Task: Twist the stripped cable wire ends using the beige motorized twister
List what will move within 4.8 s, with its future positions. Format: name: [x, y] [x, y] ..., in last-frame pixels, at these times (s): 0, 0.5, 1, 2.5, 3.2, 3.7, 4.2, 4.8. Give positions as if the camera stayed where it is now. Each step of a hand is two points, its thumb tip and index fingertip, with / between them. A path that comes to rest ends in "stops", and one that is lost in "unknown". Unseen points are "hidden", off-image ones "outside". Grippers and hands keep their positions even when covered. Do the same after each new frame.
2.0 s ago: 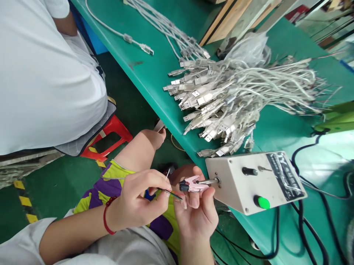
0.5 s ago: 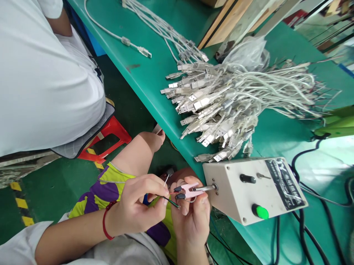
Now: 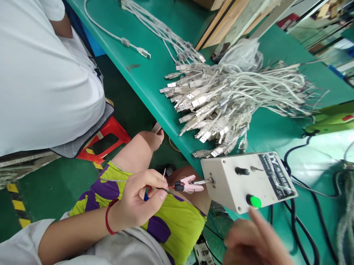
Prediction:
grey USB cable with stripped wires: [144, 187] [133, 196] [140, 206] [143, 183] [144, 183] [142, 186] [132, 194] [140, 203]
left hand: [164, 190]/[164, 192] [155, 196]/[153, 200] [168, 224]/[169, 230] [162, 189]/[162, 188] [164, 190]/[166, 191] [164, 190]/[164, 190] [156, 194]/[155, 199] [165, 225]/[165, 230]

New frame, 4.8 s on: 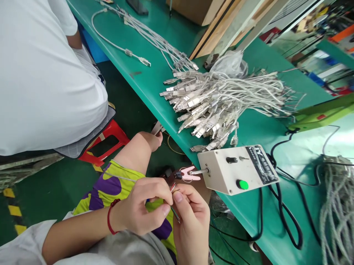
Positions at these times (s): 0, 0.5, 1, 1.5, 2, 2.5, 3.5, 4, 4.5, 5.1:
grey USB cable with stripped wires: [147, 190] [147, 183] [148, 174] [149, 173] [148, 172] [147, 179] [148, 185] [146, 189] stops
left hand: [170, 206]/[170, 208] [168, 197]/[167, 197] [173, 182]/[165, 184] [172, 180]/[166, 181] [168, 179]/[165, 180] [166, 189]/[160, 189] [170, 201]/[166, 201] [170, 201]/[168, 199] [167, 200]/[172, 204] [168, 199]/[168, 199]
right hand: [175, 190]/[170, 191] [196, 174]/[176, 173] [200, 168]/[185, 166] [201, 170]/[183, 161] unknown

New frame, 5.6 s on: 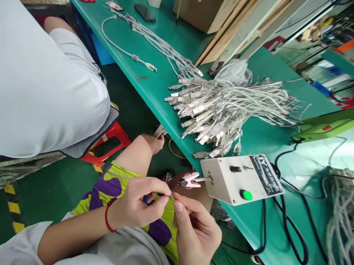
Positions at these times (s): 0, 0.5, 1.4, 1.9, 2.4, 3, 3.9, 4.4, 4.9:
grey USB cable with stripped wires: [148, 191] [150, 182] [152, 177] [153, 178] [150, 180] [144, 213] [275, 165] hidden [264, 102]
left hand: [167, 197]/[170, 198] [169, 188]/[170, 190] [171, 182]/[170, 184] [172, 184]/[173, 185] [166, 182]/[169, 185] [165, 223]/[168, 230] unknown
right hand: [172, 196]/[172, 194] [187, 193]/[179, 200] [202, 175]/[189, 177] [201, 185]/[181, 189] [241, 201]/[250, 193] [176, 215]/[172, 214] unknown

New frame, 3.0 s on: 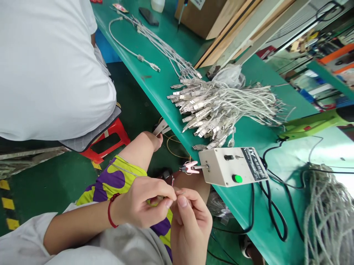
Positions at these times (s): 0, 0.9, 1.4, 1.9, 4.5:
grey USB cable with stripped wires: [152, 191] [260, 142] outside [255, 101] hidden

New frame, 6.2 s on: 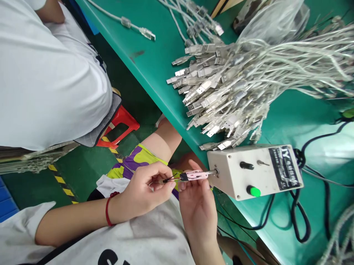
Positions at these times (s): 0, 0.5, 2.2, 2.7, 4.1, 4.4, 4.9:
grey USB cable with stripped wires: [155, 183] [155, 180] [153, 188] [157, 201] [156, 180] stops
left hand: [175, 184]/[171, 185] [175, 178]/[169, 180] [170, 184]/[166, 185] [176, 207]/[179, 207] [175, 177]/[170, 177] stops
right hand: [205, 175]/[191, 165] [204, 172]/[193, 163] [186, 202]/[180, 192] [178, 197]/[175, 198] [204, 171]/[190, 163] [204, 172]/[190, 164] unknown

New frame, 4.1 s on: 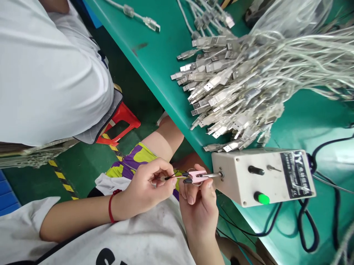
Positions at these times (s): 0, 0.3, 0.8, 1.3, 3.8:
grey USB cable with stripped wires: [156, 181] [158, 180] [158, 181] [153, 192] [155, 187]
left hand: [177, 179]/[172, 179] [178, 179]/[173, 180] [177, 180]/[173, 181] [169, 192]/[169, 195] [171, 189]/[168, 188]

